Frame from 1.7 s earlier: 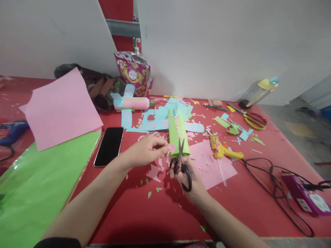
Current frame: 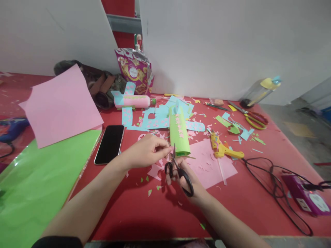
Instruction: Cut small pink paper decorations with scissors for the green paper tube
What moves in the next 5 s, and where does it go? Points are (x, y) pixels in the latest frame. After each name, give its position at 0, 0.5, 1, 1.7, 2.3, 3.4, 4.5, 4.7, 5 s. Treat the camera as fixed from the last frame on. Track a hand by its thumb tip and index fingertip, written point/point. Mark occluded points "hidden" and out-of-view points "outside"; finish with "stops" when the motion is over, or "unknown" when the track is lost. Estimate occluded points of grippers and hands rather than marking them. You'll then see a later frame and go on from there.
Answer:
small pink paper piece: (171, 149) (170, 149) (169, 148) (170, 149) (170, 149) (174, 148) (178, 146) stops
left hand: (171, 150)/(161, 159) (171, 150)/(157, 157) (171, 149)/(155, 154) (171, 150)/(157, 157) (169, 150)/(155, 155) (175, 149)/(163, 159) (179, 147)/(174, 162) stops
right hand: (183, 180)/(176, 171) (181, 180)/(177, 173) (183, 181)/(176, 173) (184, 180)/(176, 174) (182, 180)/(177, 174) (184, 177)/(178, 172) (185, 172)/(180, 168) (183, 172)/(181, 169) (182, 172)/(181, 168)

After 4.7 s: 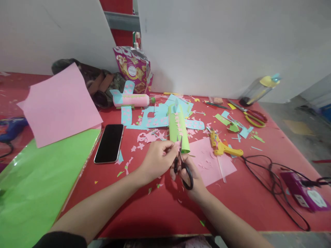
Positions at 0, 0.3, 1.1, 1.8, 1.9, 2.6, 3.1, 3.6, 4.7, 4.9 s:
black-handled scissors: (181, 162) (181, 161) (180, 160) (189, 159) (188, 159) (186, 160) (189, 158) (178, 161) (173, 166) (173, 166)
small pink paper piece: (178, 144) (178, 144) (177, 145) (174, 170) (173, 170) (174, 166) (176, 164) (171, 143) (169, 147) (169, 147)
left hand: (179, 145)/(174, 161) (180, 146)/(174, 160) (178, 146)/(172, 159) (171, 169)/(159, 171) (169, 170)/(160, 173) (173, 162)/(163, 168) (176, 163)/(165, 171) (168, 142)/(161, 150) (167, 147)/(160, 157) (166, 148)/(158, 157)
right hand: (183, 170)/(181, 167) (181, 170)/(181, 166) (179, 168)/(183, 164) (174, 169)/(185, 161) (174, 169)/(184, 161) (172, 168)/(185, 162) (176, 163)/(188, 161) (181, 173)/(178, 165) (179, 177)/(175, 170) (179, 178)/(175, 171)

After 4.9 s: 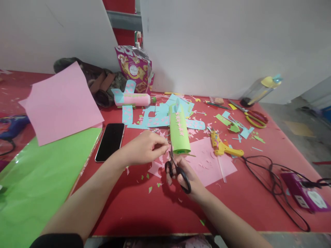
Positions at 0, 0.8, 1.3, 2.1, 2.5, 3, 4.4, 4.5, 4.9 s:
black-handled scissors: (174, 165) (173, 165) (173, 165) (177, 163) (179, 160) (181, 160) (180, 159) (180, 158) (186, 160)
small pink paper piece: (170, 147) (168, 147) (168, 148) (173, 146) (177, 145) (179, 145) (178, 146) (179, 146) (174, 159)
left hand: (167, 147)/(159, 156) (165, 147)/(151, 150) (164, 149)/(152, 151) (171, 148)/(160, 156) (176, 145)/(168, 156) (178, 145)/(172, 159) (176, 148)/(169, 157) (176, 147)/(168, 156) (173, 158)/(166, 166)
right hand: (180, 177)/(176, 171) (177, 176)/(175, 170) (178, 176)/(175, 171) (182, 172)/(178, 169) (183, 170)/(180, 167) (182, 169)/(181, 166) (176, 166)/(182, 164) (178, 165)/(183, 163) (185, 171)/(185, 159)

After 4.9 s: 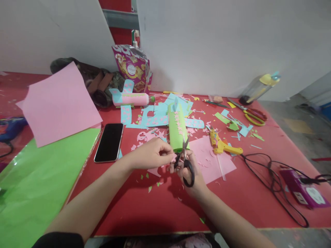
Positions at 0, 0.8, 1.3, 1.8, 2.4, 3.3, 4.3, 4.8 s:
black-handled scissors: (185, 159) (181, 162) (193, 154) (197, 154) (176, 163) stops
small pink paper piece: (173, 158) (169, 174) (176, 162) (183, 159) (172, 139) (173, 145) (170, 146) (169, 146)
left hand: (172, 157)/(165, 165) (163, 173)/(158, 177) (170, 159)/(167, 167) (184, 159)/(176, 168) (173, 139)/(165, 148) (173, 145)/(167, 153) (169, 146)/(163, 154) (168, 147)/(161, 155)
right hand: (184, 170)/(184, 158) (167, 177)/(180, 162) (178, 162)/(191, 155) (182, 159)/(195, 155) (174, 174)/(177, 165) (179, 173)/(177, 165) (178, 174)/(175, 167) (177, 174)/(176, 167)

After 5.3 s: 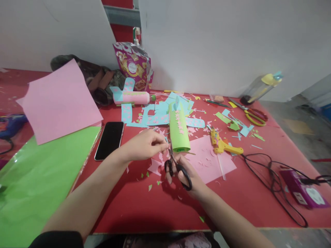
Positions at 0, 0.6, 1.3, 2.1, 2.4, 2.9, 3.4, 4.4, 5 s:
small pink paper piece: (169, 145) (169, 147) (169, 146) (173, 146) (175, 146) (176, 147) (178, 146) (178, 146) (173, 147)
left hand: (168, 146)/(157, 153) (167, 147)/(156, 154) (169, 147)/(161, 156) (173, 146)/(168, 156) (174, 146)/(171, 157) (174, 148)/(169, 158) (178, 146)/(171, 159) (177, 147)/(172, 158) (170, 145)/(163, 154)
right hand: (181, 173)/(176, 170) (180, 173)/(176, 169) (178, 172)/(176, 168) (181, 171)/(178, 167) (183, 169)/(180, 166) (184, 169)/(180, 166) (183, 169)/(180, 167) (179, 168)/(180, 165) (177, 168)/(180, 165)

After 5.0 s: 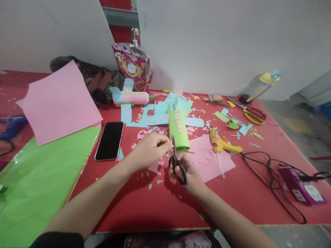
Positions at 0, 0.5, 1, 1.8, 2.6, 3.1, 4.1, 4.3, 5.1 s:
black-handled scissors: (175, 158) (161, 168) (160, 167) (168, 157) (170, 155) (170, 155) (170, 154) (170, 154) (175, 154)
small pink paper piece: (172, 146) (168, 140) (165, 141) hidden hidden hidden hidden hidden hidden
left hand: (170, 144)/(163, 153) (169, 141)/(162, 150) (166, 142)/(161, 147) (148, 142)/(142, 146) (150, 154)/(146, 157) (147, 161)/(144, 162) (154, 169)/(153, 167) unknown
right hand: (176, 166)/(179, 164) (165, 175)/(166, 174) (166, 172)/(164, 172) (171, 164)/(175, 165) (173, 164)/(178, 162) (173, 164)/(178, 163) (173, 164)/(178, 162) (173, 163)/(178, 162) (177, 162)/(182, 160)

